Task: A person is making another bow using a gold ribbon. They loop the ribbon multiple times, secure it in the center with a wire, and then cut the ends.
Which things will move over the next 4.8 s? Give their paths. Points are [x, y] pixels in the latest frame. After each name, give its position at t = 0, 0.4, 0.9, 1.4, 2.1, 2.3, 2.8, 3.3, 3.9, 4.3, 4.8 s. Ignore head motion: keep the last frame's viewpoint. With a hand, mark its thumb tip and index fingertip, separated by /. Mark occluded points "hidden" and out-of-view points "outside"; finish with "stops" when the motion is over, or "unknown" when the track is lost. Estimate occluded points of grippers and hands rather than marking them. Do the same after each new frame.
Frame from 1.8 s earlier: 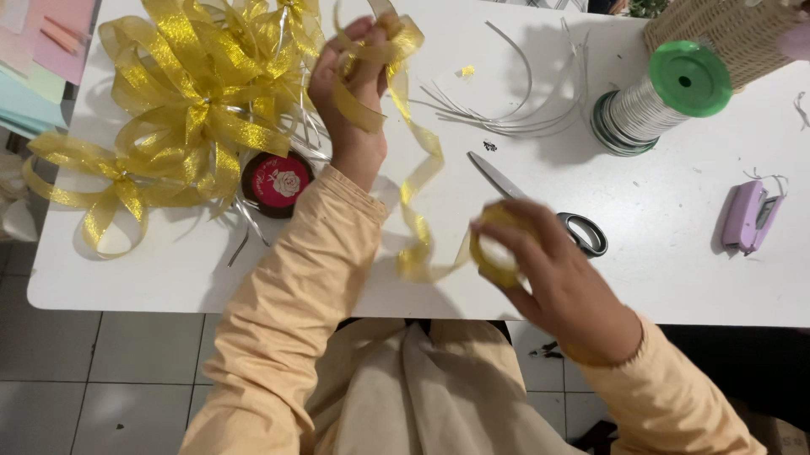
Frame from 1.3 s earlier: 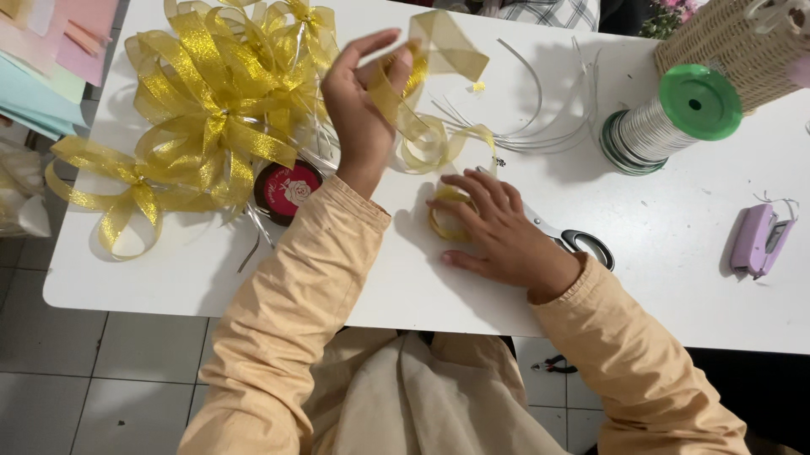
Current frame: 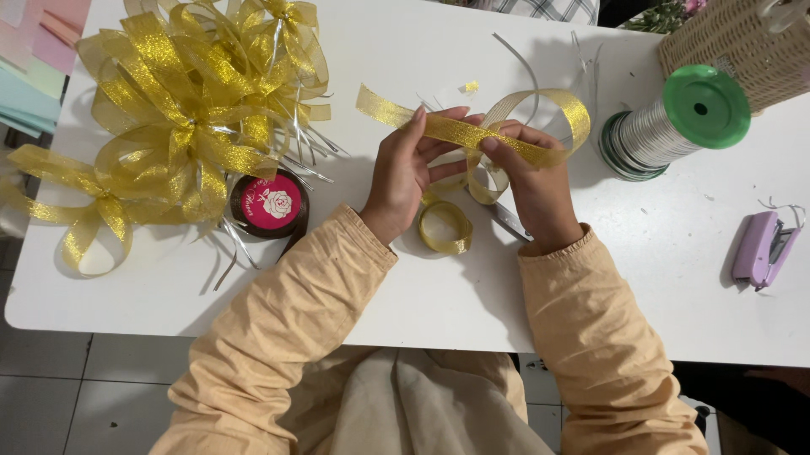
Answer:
sheer gold ribbon: [487, 136] [487, 152] [483, 148] [468, 160] [461, 163] [466, 166] [488, 165] [506, 180] [510, 203] [484, 155] [474, 141]
left hand: [420, 109]/[466, 109] [473, 142]/[474, 143] [466, 140]/[468, 137] [460, 147]/[460, 135] [454, 144]/[458, 127] [459, 151]/[464, 134] [479, 157]/[485, 147] [496, 174]/[498, 172] [502, 213]/[499, 205] [474, 154]/[469, 144] [477, 150]/[469, 132]
right hand: [480, 141]/[488, 146] [460, 153]/[474, 141] [550, 153]/[522, 143] [529, 131]/[497, 148] [475, 166]/[471, 154] [503, 151]/[489, 161] [556, 131]/[541, 134] [631, 111]/[623, 121] [680, 124]/[668, 126] [632, 108]/[625, 105] [477, 149]/[492, 153]

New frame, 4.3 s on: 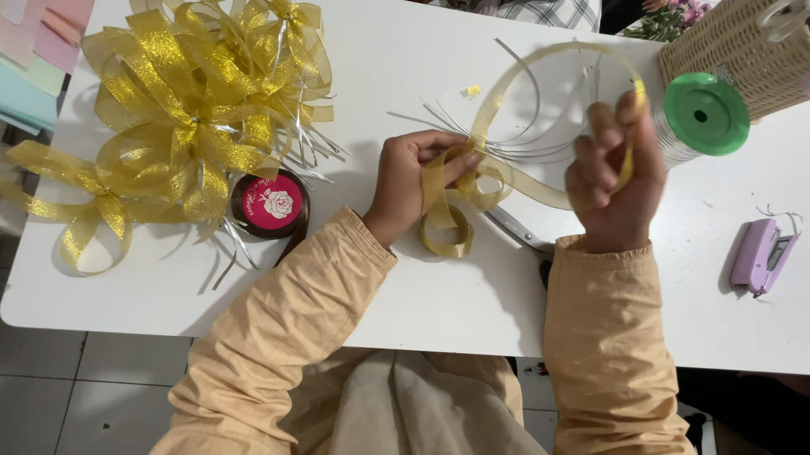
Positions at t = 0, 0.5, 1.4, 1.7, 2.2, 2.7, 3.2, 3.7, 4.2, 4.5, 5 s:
sheer gold ribbon: [487, 158] [477, 145] [438, 115] [407, 100] [453, 133] [477, 147] [470, 150] [491, 152] [521, 197] [525, 201] [466, 144]
left hand: [478, 157]/[472, 147] [480, 153]/[473, 135] [433, 109]/[433, 103] [403, 93]/[396, 88] [457, 123]/[448, 120] [448, 121]/[473, 132] [481, 158]/[473, 146] [475, 153]/[477, 149] [507, 198]/[510, 200] [513, 208]/[511, 217] [459, 140]/[460, 137]
right hand: [636, 113]/[629, 111] [481, 153]/[495, 156] [465, 185]/[499, 96] [453, 187]/[472, 194] [473, 177]/[509, 130] [490, 142]/[500, 137] [485, 147]/[489, 141] [599, 119]/[596, 118] [692, 116]/[684, 122] [730, 127]/[722, 130] [489, 158]/[492, 156]

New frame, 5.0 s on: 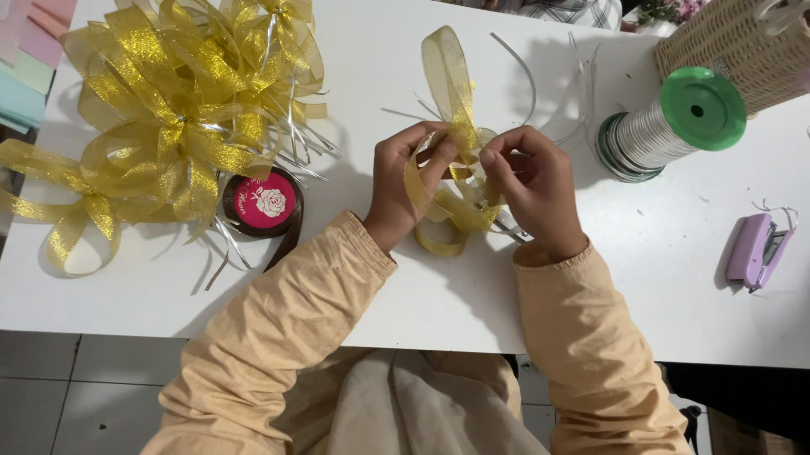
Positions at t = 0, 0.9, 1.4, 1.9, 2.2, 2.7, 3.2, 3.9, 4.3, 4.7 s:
sheer gold ribbon: [462, 142] [475, 145] [469, 143] [434, 115] [475, 145] [479, 147] [472, 140] [402, 88] [368, 73] [360, 67]
left hand: [454, 137]/[456, 135] [497, 155]/[494, 157] [470, 144]/[469, 142] [430, 109]/[432, 112] [486, 148]/[483, 144] [489, 158]/[489, 151] [487, 142]/[482, 137] [402, 79]/[397, 97] [361, 65]/[357, 86] [349, 57]/[347, 79]
right hand: [485, 156]/[488, 154] [494, 139]/[503, 147] [489, 145]/[499, 148] [492, 175]/[516, 157] [487, 146]/[508, 137] [495, 141]/[506, 145] [488, 141]/[502, 135] [433, 201]/[445, 170] [449, 181]/[449, 181] [526, 204]/[511, 201]

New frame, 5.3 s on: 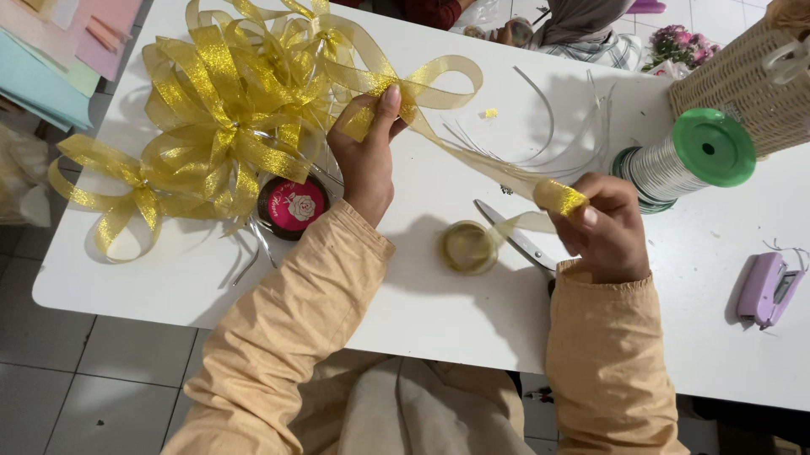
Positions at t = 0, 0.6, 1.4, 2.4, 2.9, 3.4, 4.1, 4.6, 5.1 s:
sheer gold ribbon: [400, 99] [462, 137] [500, 171] [503, 172] [499, 167] [500, 176] [504, 179] [511, 183] [505, 176]
left hand: [396, 89]/[393, 102] [463, 124]/[454, 132] [498, 172]/[501, 170] [508, 176]/[502, 176] [491, 163]/[493, 158] [493, 175]/[494, 168] [497, 180]/[491, 163] [501, 183]/[501, 177] [495, 173]/[491, 168]
right hand: [582, 212]/[568, 216] [508, 202]/[502, 193] [505, 174]/[526, 174] [503, 177]/[536, 182] [542, 157]/[552, 150] [564, 156]/[548, 136] [516, 172]/[535, 152] [525, 160]/[537, 155] [514, 164]/[518, 161]

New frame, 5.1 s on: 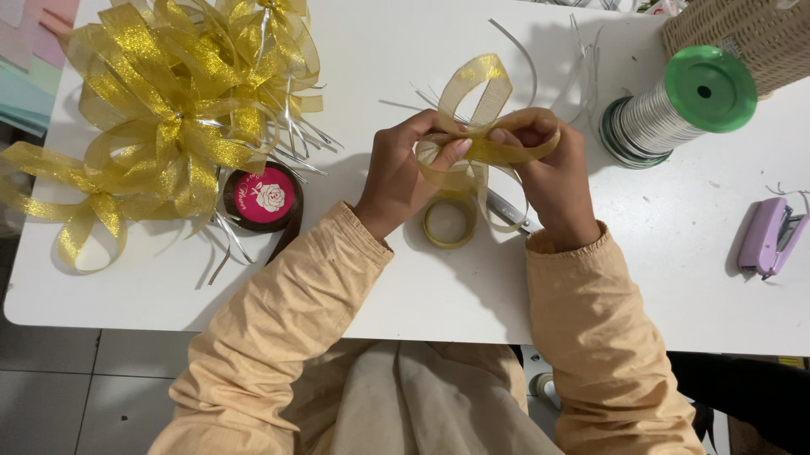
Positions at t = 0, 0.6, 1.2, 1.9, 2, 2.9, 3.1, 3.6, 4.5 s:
sheer gold ribbon: [481, 144] [478, 137] [464, 126] [471, 135] [472, 133] [476, 138] [477, 139] [482, 142] [405, 77]
left hand: [468, 141]/[464, 136] [465, 134]/[453, 120] [452, 126]/[455, 128] [458, 133]/[461, 145] [458, 131]/[462, 144] [461, 138]/[469, 140] [464, 143]/[464, 138] [472, 147]/[469, 143] [396, 76]/[393, 73]
right hand: [491, 129]/[496, 125] [520, 117]/[516, 116] [488, 149]/[483, 103] [483, 141]/[491, 126] [475, 149]/[485, 121] [464, 145]/[483, 140] [472, 144]/[491, 147] [477, 146]/[495, 152] [550, 95]/[543, 103]

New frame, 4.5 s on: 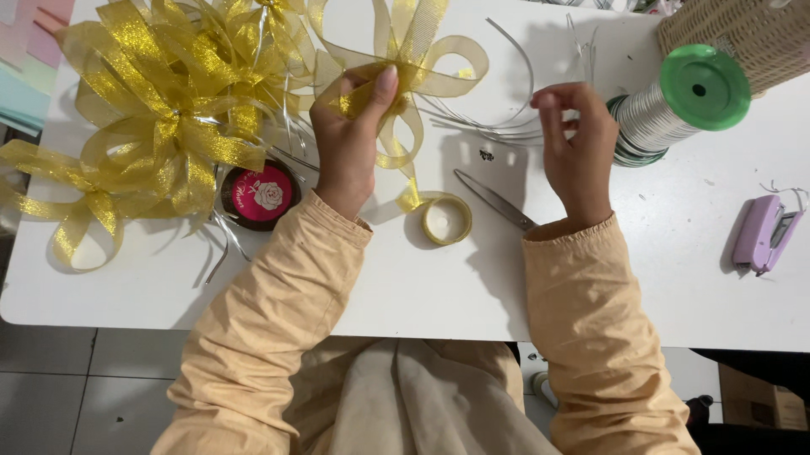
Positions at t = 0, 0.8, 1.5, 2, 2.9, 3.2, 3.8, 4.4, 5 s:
sheer gold ribbon: [402, 76] [404, 80] [428, 95] [478, 142] [477, 157] [472, 153] [467, 131] [460, 129] [464, 138]
silver twist-tie wire: hidden [499, 109] [567, 87] [493, 125] [469, 157] [479, 151] [481, 112] [472, 148] [437, 164]
left hand: [393, 75]/[391, 72] [395, 77]/[392, 77] [423, 95]/[423, 91] [475, 155]/[470, 149] [469, 188]/[467, 175] [477, 176]/[479, 168] [467, 138]/[462, 136] [455, 133]/[446, 132] [458, 141]/[453, 143]
right hand: [546, 94]/[540, 101] [507, 115]/[509, 120] [607, 97]/[586, 91] [484, 140]/[505, 117] [458, 159]/[463, 160] [464, 150]/[472, 150] [509, 127]/[491, 93] [486, 149]/[478, 155] [450, 167]/[444, 171]

